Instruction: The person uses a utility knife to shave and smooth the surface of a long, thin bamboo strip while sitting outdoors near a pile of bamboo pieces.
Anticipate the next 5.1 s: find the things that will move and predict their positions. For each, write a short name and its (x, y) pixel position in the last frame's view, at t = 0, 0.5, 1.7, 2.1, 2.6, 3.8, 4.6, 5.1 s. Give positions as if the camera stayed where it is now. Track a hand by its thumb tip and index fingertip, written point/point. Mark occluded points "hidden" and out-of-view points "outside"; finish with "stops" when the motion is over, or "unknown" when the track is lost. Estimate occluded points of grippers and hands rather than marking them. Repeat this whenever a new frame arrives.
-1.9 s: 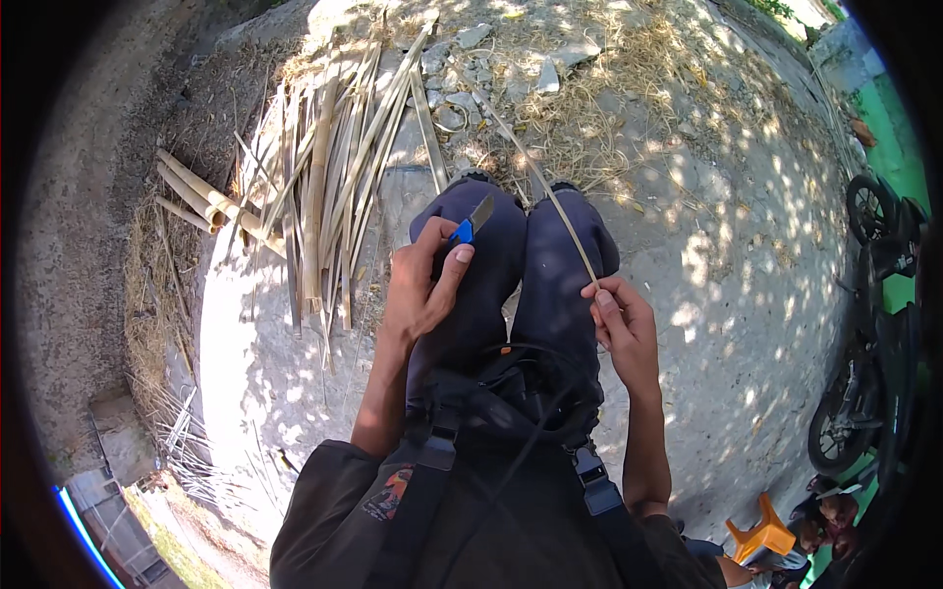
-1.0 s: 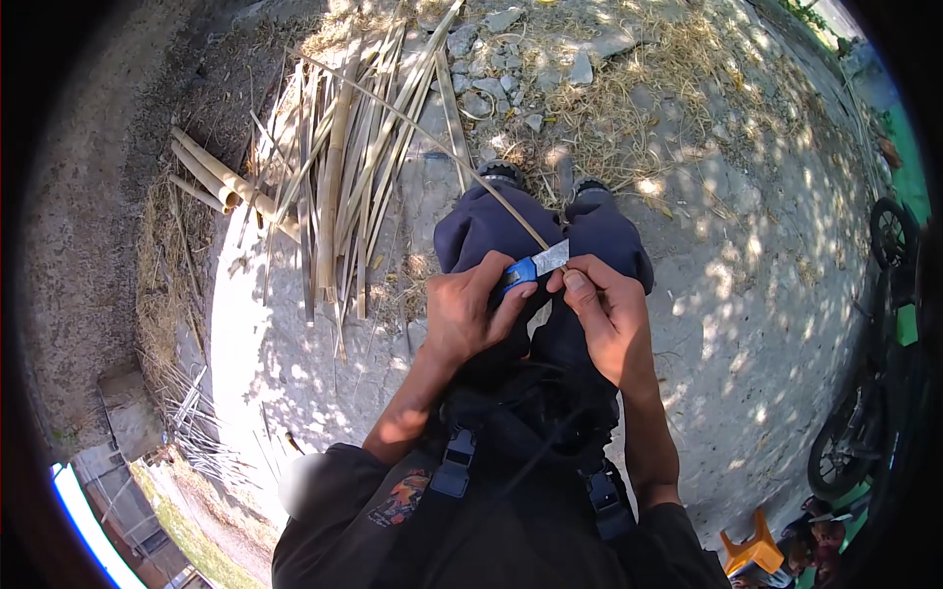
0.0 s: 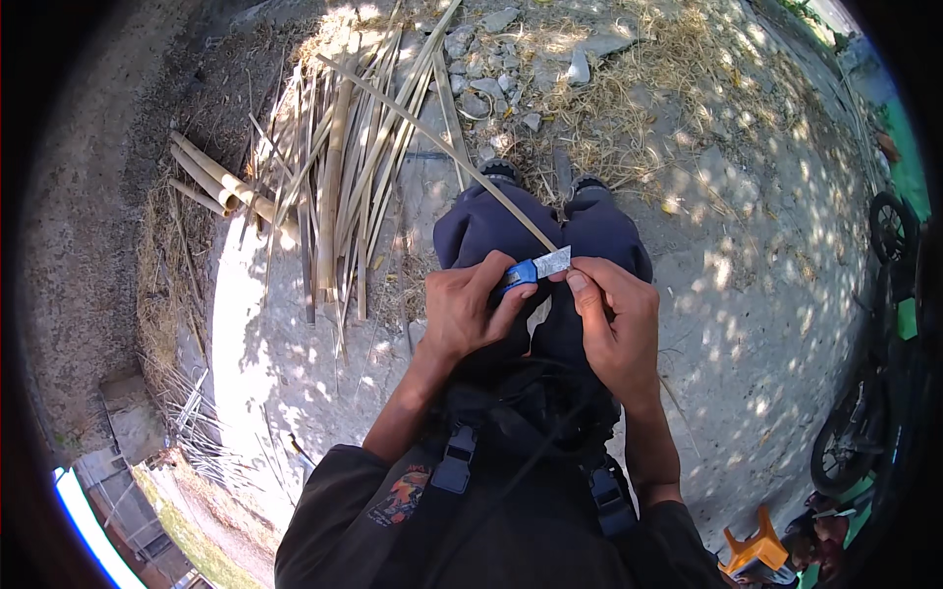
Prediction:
blue utility knife: (525, 272) (530, 275) (516, 260) (523, 267) (460, 223) (512, 299) (520, 302) (527, 305)
long thin bamboo strip: (501, 199) (511, 206) (565, 279) (585, 302) (672, 355) (512, 243) (502, 245) (513, 242)
left hand: (534, 284)/(511, 275) (540, 287)/(516, 277) (531, 275)/(507, 270) (532, 277)/(509, 271) (470, 228)/(462, 237) (524, 312)/(505, 295) (534, 314)/(512, 300) (540, 315)/(514, 303)
right hand: (579, 272)/(569, 269) (583, 281)/(574, 279) (614, 343)/(603, 347) (640, 387)/(630, 389) (712, 428)/(700, 435) (588, 307)/(578, 303) (576, 309)/(564, 314) (582, 317)/(572, 328)

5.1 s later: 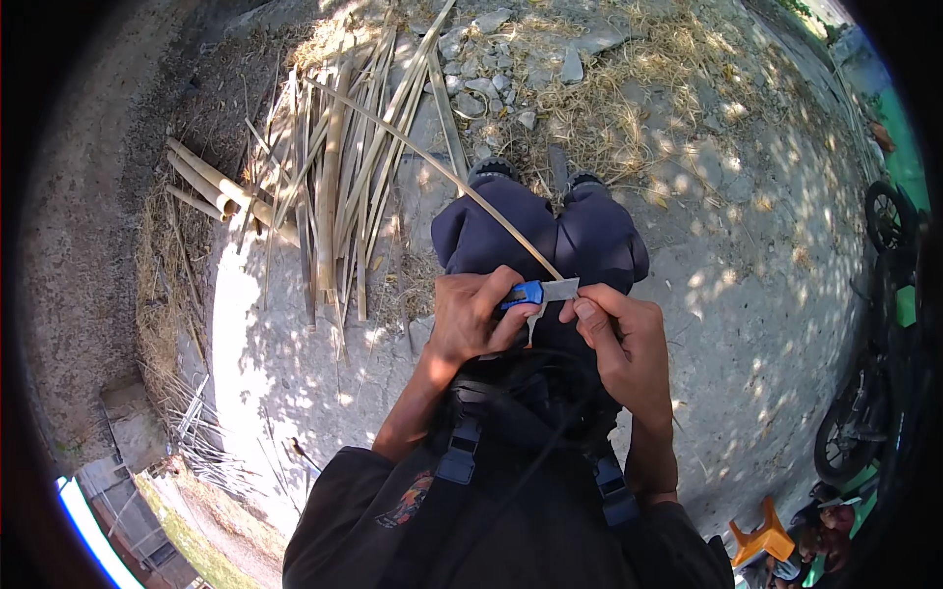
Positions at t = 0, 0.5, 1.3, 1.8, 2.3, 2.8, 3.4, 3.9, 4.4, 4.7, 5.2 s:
blue utility knife: (528, 294) (533, 298) (509, 264) (319, 197) (496, 281) (514, 289) (524, 291) (530, 294) stops
long thin bamboo strip: (513, 231) (525, 235) (568, 287) (630, 313) (553, 264) (509, 250) (520, 251) (531, 251) (545, 256) (549, 260) (552, 263)
left hand: (540, 303)/(515, 293) (545, 307)/(521, 295) (520, 274)/(499, 269) (325, 201)/(340, 228) (503, 293)/(488, 285) (523, 304)/(508, 290) (532, 306)/(512, 296) (537, 307)/(516, 297) (545, 313)/(521, 299) (546, 310)/(520, 299) (538, 299)/(513, 293)
right hand: (582, 302)/(572, 314) (589, 310)/(580, 325) (627, 373)/(614, 383) (699, 417)/(684, 433) (633, 332)/(617, 335) (592, 307)/(582, 300) (592, 303)/(584, 296) (595, 314)/(590, 306) (602, 328)/(598, 320) (604, 333)/(599, 327) (607, 343)/(599, 344)

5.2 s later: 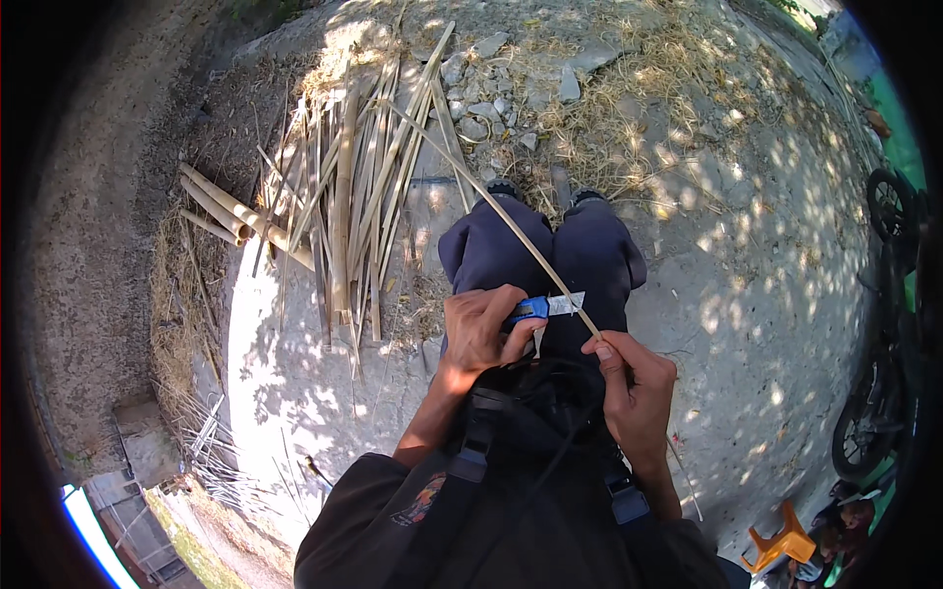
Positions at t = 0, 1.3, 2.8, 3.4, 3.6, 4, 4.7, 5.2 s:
blue utility knife: (533, 308) (385, 258) (531, 329) (508, 308) (441, 264) (477, 312) (512, 315) (348, 226)
long thin bamboo strip: (550, 272) (568, 292) (519, 276) (518, 282) (517, 297) (531, 280) (533, 283) (539, 290)
left hand: (539, 307)/(516, 303) (366, 254)/(405, 266) (538, 343)/(532, 328) (533, 332)/(512, 312) (450, 267)/(437, 272) (491, 325)/(473, 307) (523, 327)/(505, 308) (356, 228)/(361, 242)
right hand: (604, 344)/(597, 346) (652, 375)/(640, 366) (575, 338)/(561, 338) (574, 340)/(560, 350) (572, 361)/(561, 374) (580, 345)/(566, 355) (582, 349)/(569, 361) (600, 368)/(586, 381)

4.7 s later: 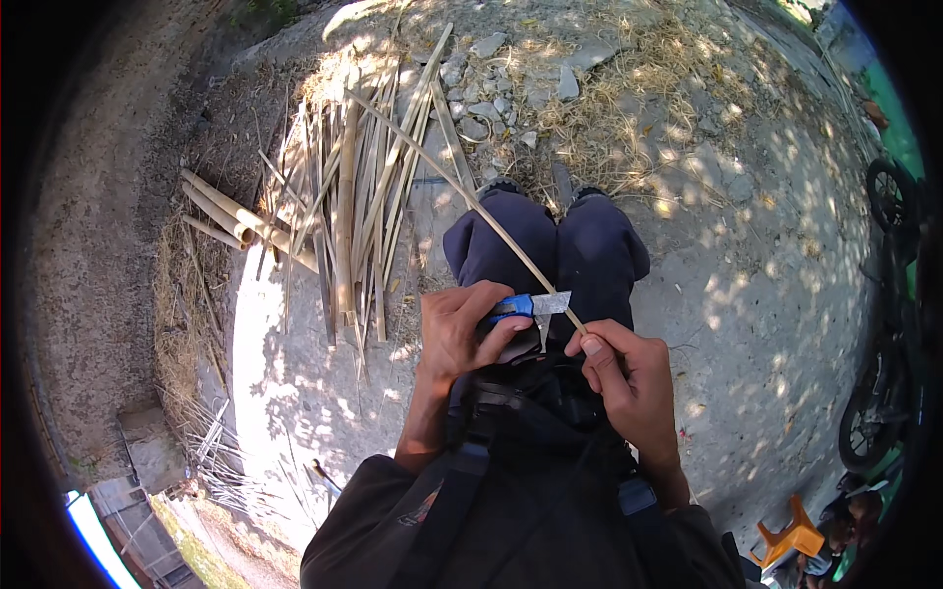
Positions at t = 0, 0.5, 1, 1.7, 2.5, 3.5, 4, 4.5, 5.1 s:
blue utility knife: (517, 306) (353, 223) (513, 313) (508, 302) (325, 217) (449, 271) (312, 216) (443, 286) (459, 275)
long thin bamboo strip: (536, 272) (543, 280) (519, 278) (528, 279) (537, 302) (520, 298) (528, 312) (514, 291) (524, 299)
left hand: (528, 318)/(509, 300) (360, 225)/(365, 239) (523, 326)/(504, 304) (521, 317)/(495, 297) (342, 221)/(352, 232) (457, 276)/(444, 270) (312, 226)/(329, 242) (451, 299)/(444, 293) (470, 287)/(452, 277)
right hand: (588, 337)/(575, 349) (606, 356)/(592, 369) (577, 336)/(563, 349) (586, 347)/(574, 354) (611, 375)/(599, 384) (588, 365)/(577, 369) (605, 386)/(594, 389) (592, 350)/(574, 340) (589, 362)/(575, 370)

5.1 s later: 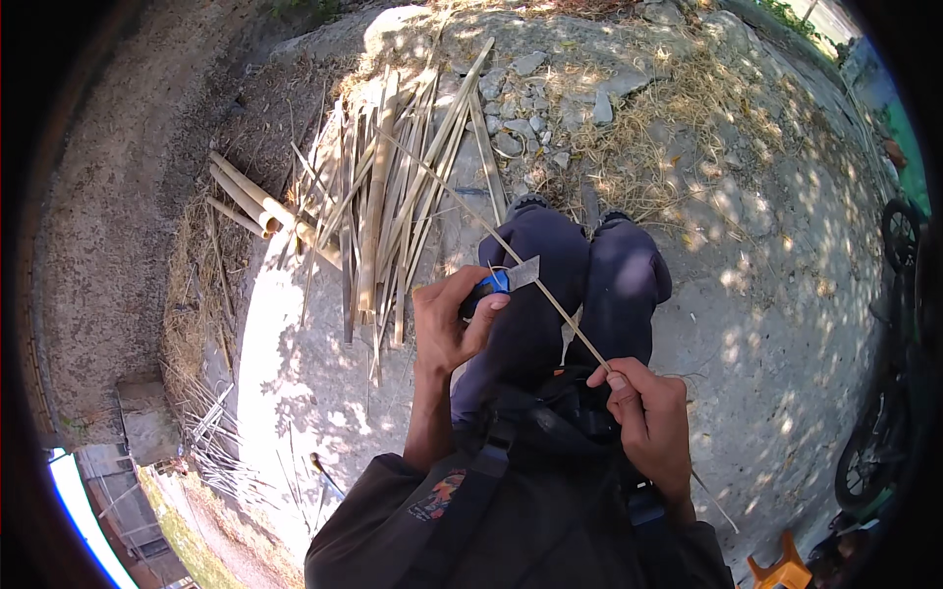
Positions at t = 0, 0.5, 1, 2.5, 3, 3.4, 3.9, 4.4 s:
blue utility knife: (498, 281) (378, 210) (391, 251) (508, 310) (444, 247) (354, 226) (467, 280) (444, 248)
long thin bamboo strip: (560, 309) (559, 336) (560, 308) (558, 317) (550, 329) (562, 316) (551, 314) (549, 330)
left hand: (508, 293)/(491, 282) (378, 215)/(388, 228) (375, 247)/(406, 258) (525, 326)/(501, 300) (453, 250)/(438, 245) (348, 231)/(370, 247) (474, 288)/(466, 287) (450, 251)/(442, 252)
right hand: (615, 374)/(601, 381) (622, 395)/(609, 406) (625, 374)/(609, 367) (609, 377)/(595, 379) (612, 397)/(595, 406) (625, 388)/(609, 397) (609, 373)/(594, 378) (611, 395)/(602, 405)

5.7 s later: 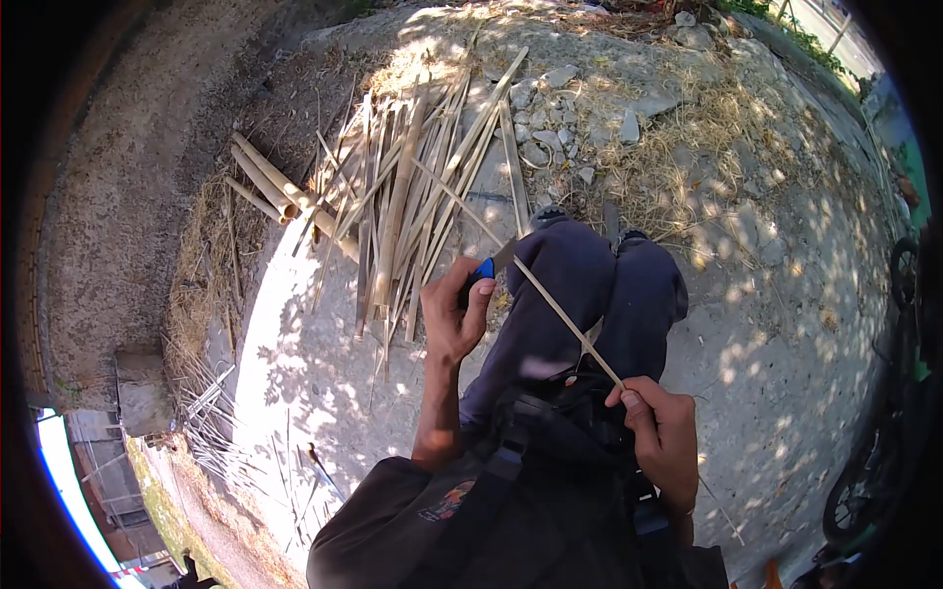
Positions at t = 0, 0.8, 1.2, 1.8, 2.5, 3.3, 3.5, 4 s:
blue utility knife: (485, 269) (378, 214) (456, 264) (523, 325) (512, 299) (502, 305) (512, 299) (465, 238)
long thin bamboo strip: (569, 322) (598, 327) (574, 313) (560, 302) (562, 319) (565, 335) (567, 333) (572, 349)
left hand: (492, 274)/(483, 277) (372, 216)/(391, 235) (435, 259)/(472, 273) (527, 337)/(518, 322) (524, 308)/(503, 289) (511, 312)/(499, 299) (523, 310)/(509, 297) (471, 244)/(461, 244)
right hand: (630, 389)/(616, 400) (655, 404)/(640, 407) (641, 386)/(628, 355) (623, 380)/(620, 350) (624, 405)/(613, 377) (629, 394)/(614, 363) (630, 398)/(617, 366) (634, 416)/(624, 385)

